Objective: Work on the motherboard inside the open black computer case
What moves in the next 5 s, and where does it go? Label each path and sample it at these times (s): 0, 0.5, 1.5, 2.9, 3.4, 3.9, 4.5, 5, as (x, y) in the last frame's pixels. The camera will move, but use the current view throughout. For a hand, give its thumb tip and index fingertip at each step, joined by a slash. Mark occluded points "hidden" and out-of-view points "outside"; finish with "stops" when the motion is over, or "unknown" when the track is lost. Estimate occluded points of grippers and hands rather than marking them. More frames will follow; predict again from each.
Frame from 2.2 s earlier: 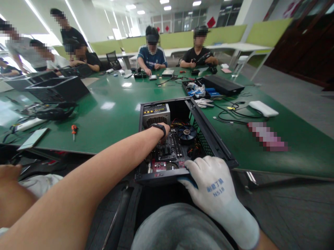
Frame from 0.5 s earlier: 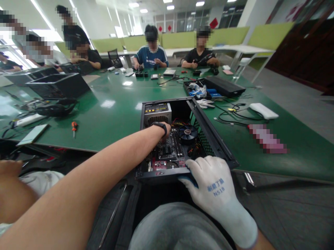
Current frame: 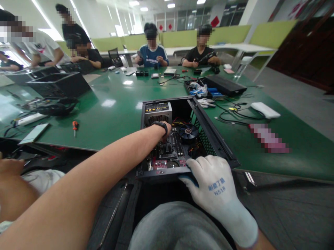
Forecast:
open black computer case: (182, 140) (182, 140) (182, 140) (181, 141) (178, 132) (171, 97) (170, 96) (177, 125)
left hand: (163, 146)/(166, 135) (163, 144)/(166, 135) (162, 143)/(165, 135) (169, 138)/(169, 138) (178, 111)/(175, 114) (157, 97)/(156, 101) (152, 98)/(149, 102) (171, 121)/(167, 117)
right hand: (184, 175)/(188, 166) (184, 174)/(189, 166) (184, 175)/(188, 166) (184, 174)/(189, 166) (180, 157)/(187, 150) (172, 105)/(175, 99) (171, 106)/(174, 100) (179, 144)/(184, 137)

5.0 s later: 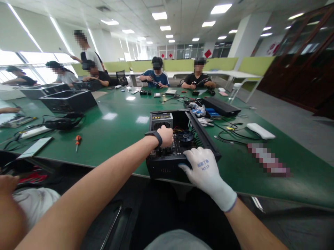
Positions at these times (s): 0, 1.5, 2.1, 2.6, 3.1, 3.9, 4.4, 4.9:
open black computer case: (178, 144) (184, 158) stops
left hand: (173, 140)/(169, 136) (165, 161)/(167, 150) (165, 160)/(168, 150) (165, 161)/(167, 150) (165, 162)/(167, 151) (166, 162)/(168, 153) (171, 159)/(169, 151) (182, 142)/(174, 143)
right hand: (181, 164)/(186, 157) (188, 193)/(193, 183) (189, 192)/(193, 183) (189, 191)/(193, 183) (188, 192)/(193, 182) (189, 192)/(193, 183) (188, 192)/(193, 182) (186, 192)/(194, 186)

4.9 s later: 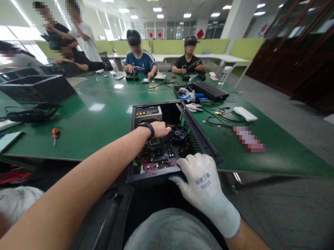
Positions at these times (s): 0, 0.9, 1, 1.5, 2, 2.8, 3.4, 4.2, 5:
open black computer case: (170, 143) (160, 102) (160, 102) (166, 113) (171, 137) (173, 142) stops
left hand: (171, 127)/(163, 130) (149, 102)/(149, 106) (149, 103)/(148, 107) (150, 102)/(148, 104) (162, 134)/(161, 132) (157, 149)/(159, 138) stops
right hand: (173, 175)/(181, 168) (163, 109)/(165, 103) (162, 108)/(165, 102) (162, 122)/(168, 117) (174, 165)/(179, 157) (177, 176)/(181, 167) stops

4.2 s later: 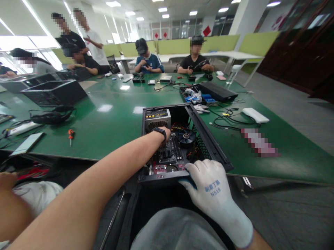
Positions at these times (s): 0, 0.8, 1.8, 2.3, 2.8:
right hand: (183, 179)/(187, 169) (183, 178)/(188, 169) (182, 178)/(187, 166) (242, 163)/(236, 154) unknown

